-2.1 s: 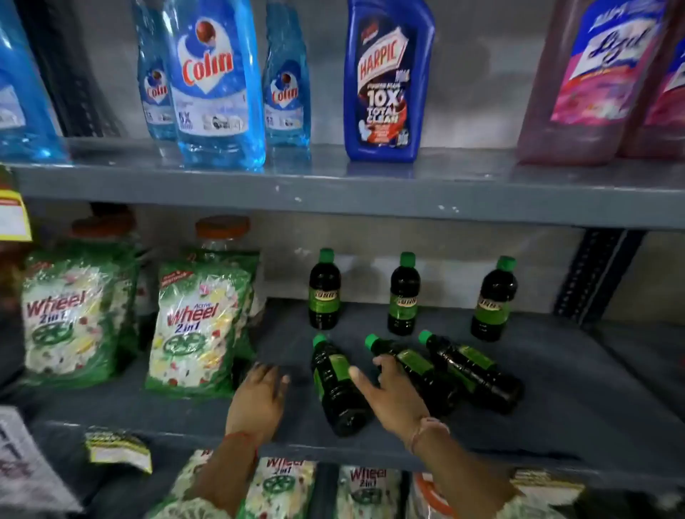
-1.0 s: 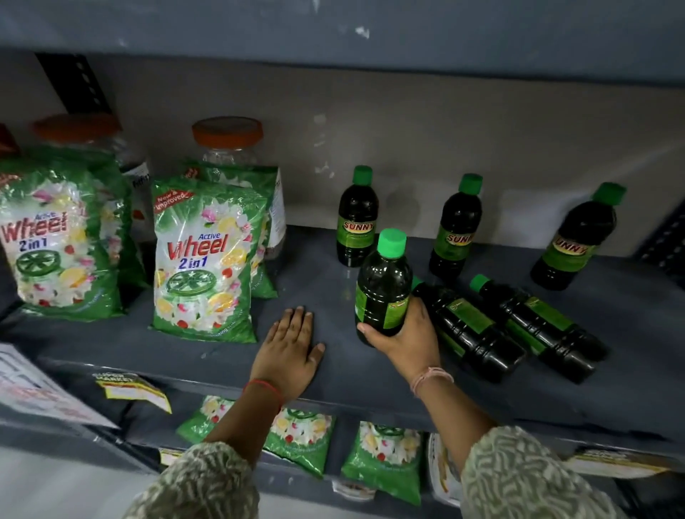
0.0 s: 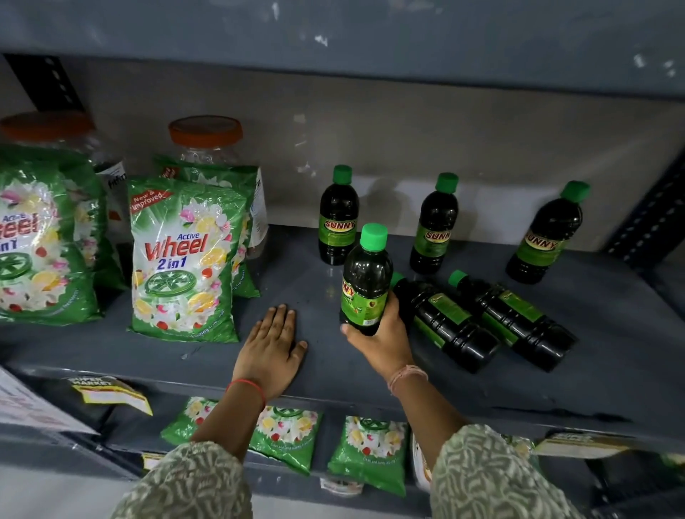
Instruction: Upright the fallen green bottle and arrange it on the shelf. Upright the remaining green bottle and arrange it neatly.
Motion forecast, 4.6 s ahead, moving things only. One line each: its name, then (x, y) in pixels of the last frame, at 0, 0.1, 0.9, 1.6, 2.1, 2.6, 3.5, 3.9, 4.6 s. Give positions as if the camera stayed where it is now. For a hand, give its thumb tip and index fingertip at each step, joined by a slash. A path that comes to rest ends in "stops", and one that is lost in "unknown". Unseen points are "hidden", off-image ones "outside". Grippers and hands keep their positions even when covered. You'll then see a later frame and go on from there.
dark Sunny bottle with green cap: (366, 280) (365, 281) (360, 282) (362, 314) (359, 331) stops
dark Sunny bottle with green cap: (446, 322) (446, 322) (446, 322) (446, 322) (446, 322) (430, 297) (432, 277) (431, 280) (426, 282)
left hand: (304, 341)/(290, 303) (306, 338)/(290, 303) (306, 335)/(290, 304) (306, 335)/(290, 305) (310, 337)/(303, 307) stops
right hand: (340, 329)/(372, 289) (331, 330)/(374, 291) (366, 331)/(369, 297) (351, 372)/(371, 334) (396, 350)/(423, 313) (410, 318)/(451, 299) (401, 325)/(441, 299) (401, 332)/(447, 297) (420, 340)/(439, 299)

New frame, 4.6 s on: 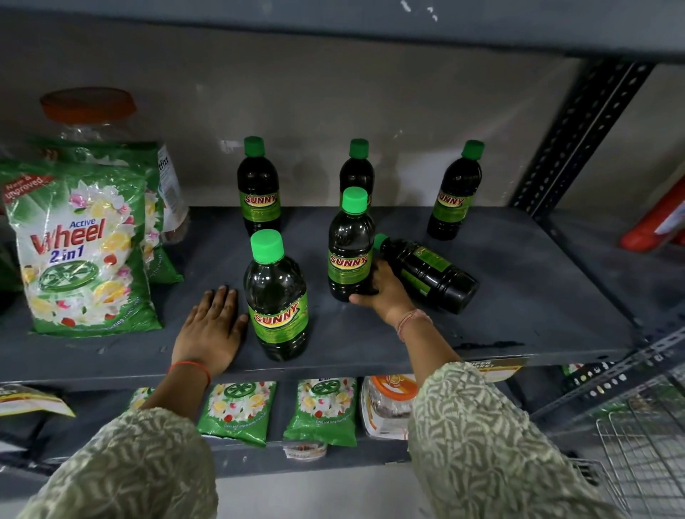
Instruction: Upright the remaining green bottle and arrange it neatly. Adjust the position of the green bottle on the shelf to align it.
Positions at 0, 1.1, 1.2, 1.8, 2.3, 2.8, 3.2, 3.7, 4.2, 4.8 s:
dark Sunny bottle with green cap: (350, 247) (353, 292) stops
dark Sunny bottle with green cap: (427, 273) (427, 273) (427, 273) (422, 225) (421, 236) (416, 239) (411, 245) (411, 245) (425, 291) (423, 293)
right hand: (348, 302)/(365, 262) (373, 302)/(414, 258) (394, 266)/(436, 229) (386, 253)/(436, 240) (381, 267)/(433, 245) (382, 285)/(437, 251) (405, 299)/(412, 265) (399, 300)/(420, 257) (404, 344)/(426, 307) (403, 350)/(423, 310)

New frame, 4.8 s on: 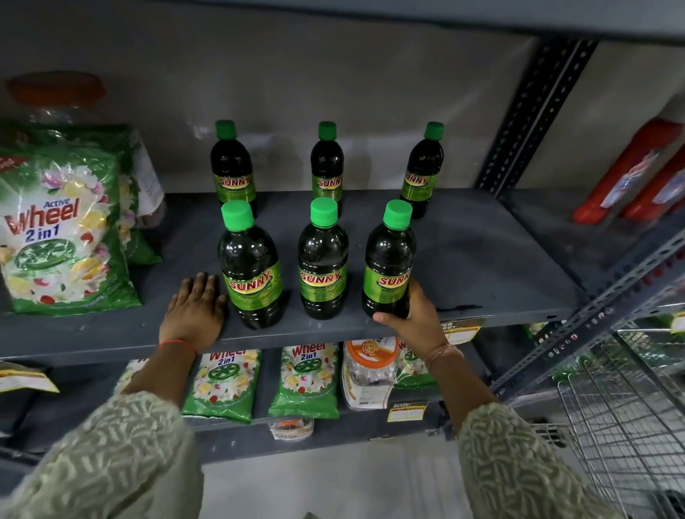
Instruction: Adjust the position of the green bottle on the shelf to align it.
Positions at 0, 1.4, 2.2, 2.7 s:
dark Sunny bottle with green cap: (322, 261) (360, 265) (364, 264) (366, 264)
dark Sunny bottle with green cap: (389, 262) (480, 262) (487, 262) (487, 262)
left hand: (221, 295)/(211, 272) (382, 316)/(338, 290) (374, 318)/(315, 302) (278, 321)/(240, 289)
right hand: (373, 315)/(391, 280) (455, 309)/(477, 278) (449, 331)/(468, 306) (350, 320)/(371, 282)

